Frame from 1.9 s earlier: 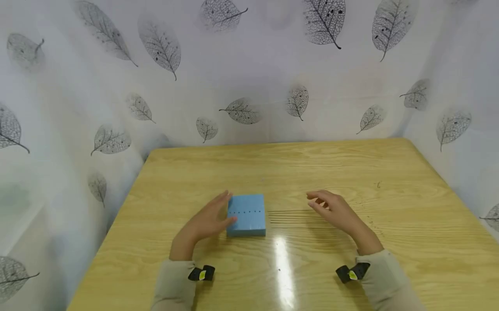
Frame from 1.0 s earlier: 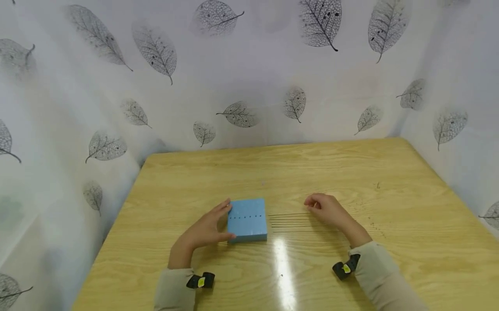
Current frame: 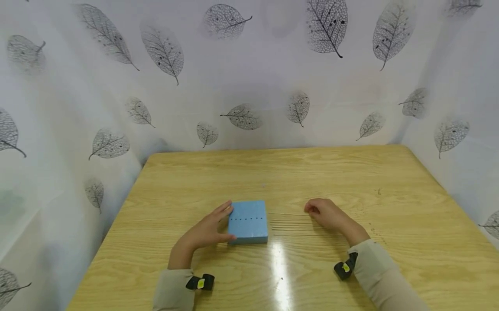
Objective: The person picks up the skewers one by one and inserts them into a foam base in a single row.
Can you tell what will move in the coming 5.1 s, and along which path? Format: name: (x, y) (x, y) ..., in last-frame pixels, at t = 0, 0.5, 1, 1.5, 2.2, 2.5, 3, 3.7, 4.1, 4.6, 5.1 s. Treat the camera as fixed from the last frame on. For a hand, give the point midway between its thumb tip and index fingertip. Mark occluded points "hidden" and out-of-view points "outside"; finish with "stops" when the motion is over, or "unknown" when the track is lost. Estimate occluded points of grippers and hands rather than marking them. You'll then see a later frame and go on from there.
thin wooden skewer: (302, 215) (301, 210) (294, 195) (287, 184) (259, 184) (247, 188) (235, 188) (229, 193) (228, 199) stops
right hand: (308, 213) (311, 211) (302, 202) (288, 195) (257, 195) (245, 197) (232, 200) (227, 206) (226, 212) stops

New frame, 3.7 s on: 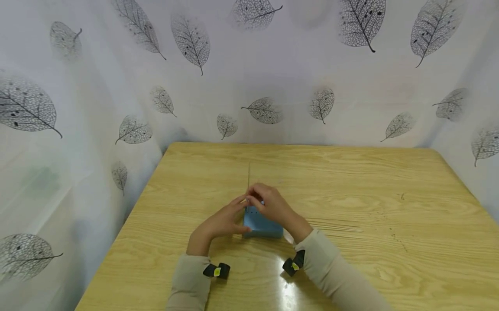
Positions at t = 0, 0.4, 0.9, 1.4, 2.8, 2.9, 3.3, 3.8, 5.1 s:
right hand: (246, 199) (245, 205) (246, 206) (248, 205) (306, 199) (311, 199) (324, 201) (331, 206) (332, 217)

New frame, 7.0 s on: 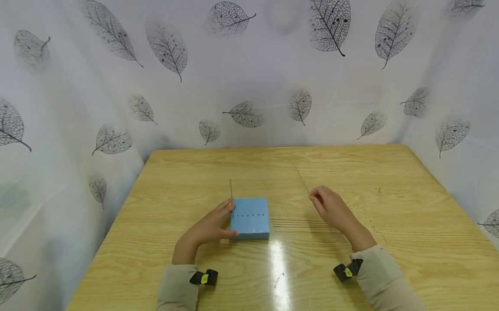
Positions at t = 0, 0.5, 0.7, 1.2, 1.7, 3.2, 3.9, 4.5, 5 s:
thin wooden skewer: (306, 187) (306, 183) (306, 181) (298, 181) (289, 180) (259, 184) (247, 187) (242, 189) (240, 194)
right hand: (311, 199) (307, 196) (304, 196) (295, 195) (286, 195) (257, 200) (243, 202) (239, 204) (237, 207)

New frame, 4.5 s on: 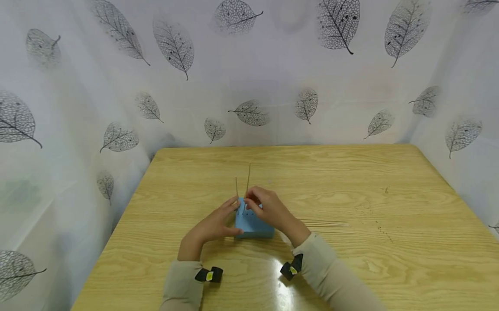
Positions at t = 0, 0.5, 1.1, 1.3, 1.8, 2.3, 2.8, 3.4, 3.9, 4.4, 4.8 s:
thin wooden skewer: (247, 188) (245, 193) (241, 197) stops
right hand: (244, 203) (242, 206) (241, 210) (241, 210) (241, 210) (251, 205) (267, 204) (288, 201) (302, 199) (313, 200) (318, 203)

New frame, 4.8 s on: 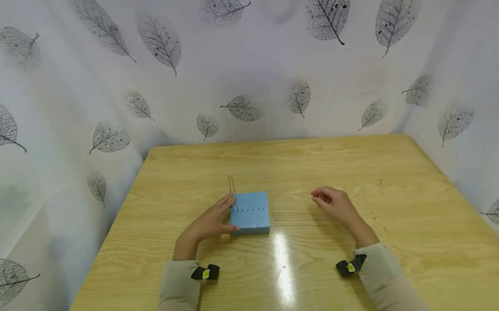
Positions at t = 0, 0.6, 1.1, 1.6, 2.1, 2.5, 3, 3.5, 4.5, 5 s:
thin wooden skewer: (307, 213) (307, 213) (307, 214) (307, 211) (308, 200) (306, 184) (301, 178) (291, 178) (261, 182) (251, 184)
right hand: (312, 198) (315, 206) (316, 211) (315, 212) (316, 205) (311, 197) (300, 192) (286, 192) (258, 196) (248, 198)

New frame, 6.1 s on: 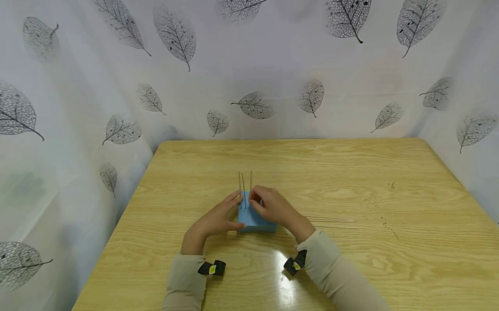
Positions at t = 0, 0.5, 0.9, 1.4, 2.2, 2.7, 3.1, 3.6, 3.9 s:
right hand: (249, 202) (249, 204) (250, 204) (262, 200) (286, 201) (302, 201) (312, 202) (321, 204) (326, 210)

